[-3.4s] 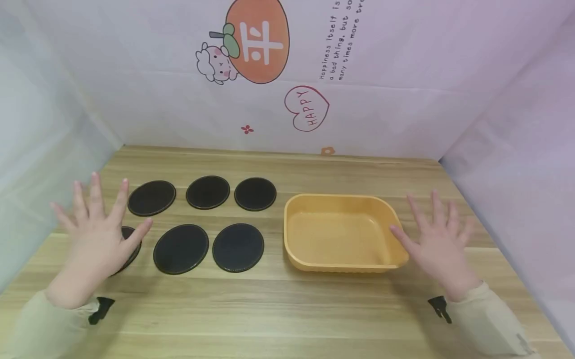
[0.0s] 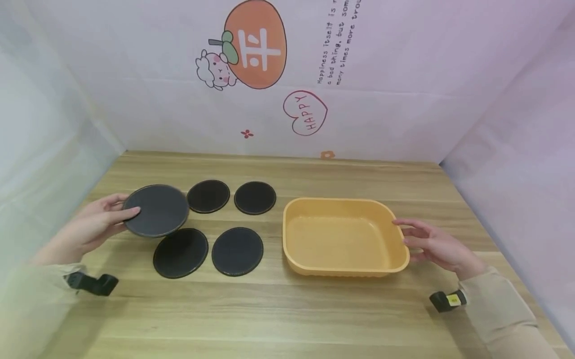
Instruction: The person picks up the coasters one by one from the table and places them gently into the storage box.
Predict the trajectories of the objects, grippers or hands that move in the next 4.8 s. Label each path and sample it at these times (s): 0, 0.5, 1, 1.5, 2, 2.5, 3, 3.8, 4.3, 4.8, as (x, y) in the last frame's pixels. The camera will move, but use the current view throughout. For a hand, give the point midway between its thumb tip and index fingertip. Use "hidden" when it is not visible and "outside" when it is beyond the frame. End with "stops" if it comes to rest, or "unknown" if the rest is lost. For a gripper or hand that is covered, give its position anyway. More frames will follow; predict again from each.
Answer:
round black coaster: (155, 210) (241, 178) (333, 171) (368, 197) (363, 220) (358, 232) (359, 236) stops
left hand: (144, 206) (231, 169) (323, 162) (362, 186) (359, 204) (357, 215) (354, 223) (353, 219) (358, 208) (347, 196)

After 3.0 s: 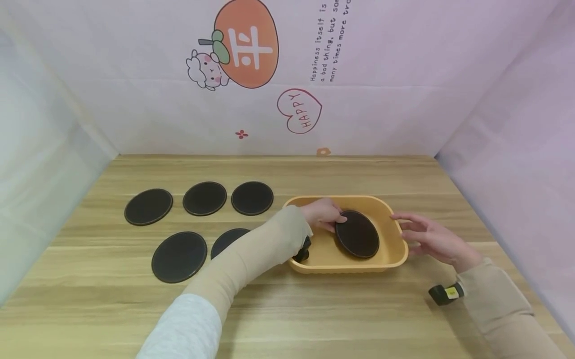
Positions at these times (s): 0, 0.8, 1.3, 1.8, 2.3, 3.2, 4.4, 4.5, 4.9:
left hand: (351, 220) (351, 216) (355, 205) (343, 194) (316, 190) (236, 211) (178, 238) (180, 239) (186, 245)

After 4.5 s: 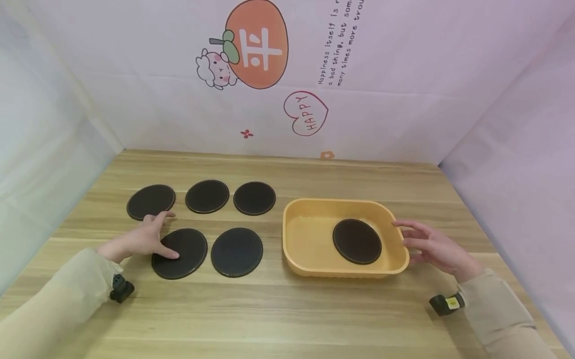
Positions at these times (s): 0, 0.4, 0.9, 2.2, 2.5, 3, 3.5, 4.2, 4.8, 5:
round black coaster: (180, 253) (180, 253) (179, 253) (172, 244) (177, 233) (189, 225) (222, 207) (310, 190) (360, 203) (365, 219)
left hand: (182, 236) (188, 242) (190, 246) (174, 225) (172, 218) (179, 215) (213, 197) (299, 177) (352, 190) (359, 203)

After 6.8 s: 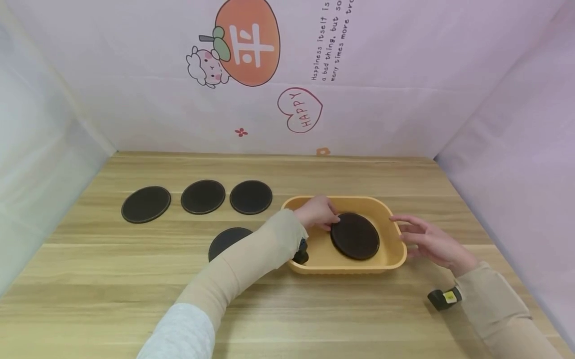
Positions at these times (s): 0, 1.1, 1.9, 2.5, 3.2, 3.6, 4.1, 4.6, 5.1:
left hand: (344, 219) (351, 190) (322, 187) (280, 191) (248, 206) (242, 218) (239, 224) (238, 229) (239, 241)

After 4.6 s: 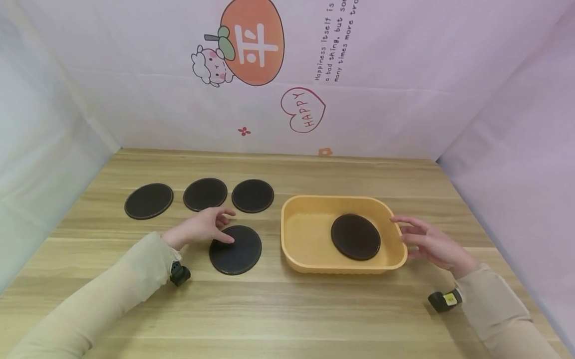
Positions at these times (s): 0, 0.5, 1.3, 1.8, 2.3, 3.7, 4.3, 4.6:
round black coaster: (235, 249) (235, 249) (237, 250) (234, 249) (230, 243) (299, 188) (345, 197) (355, 205)
left hand: (240, 228) (240, 239) (241, 241) (236, 231) (229, 226) (286, 180) (335, 186) (346, 194)

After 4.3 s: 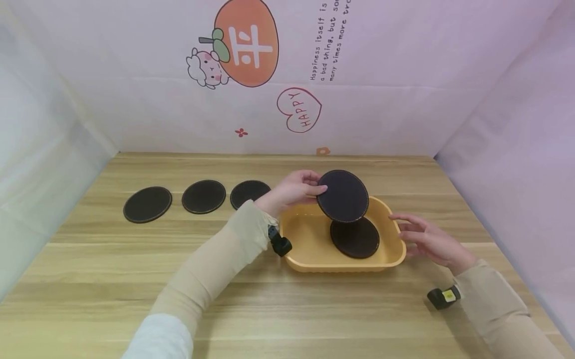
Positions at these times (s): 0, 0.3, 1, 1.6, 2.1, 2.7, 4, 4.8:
round black coaster: (342, 196) (352, 204) (356, 220) (354, 231) stops
left hand: (332, 185) (343, 193) (350, 207) (344, 216) (341, 219) (342, 214) (309, 178) (256, 182)

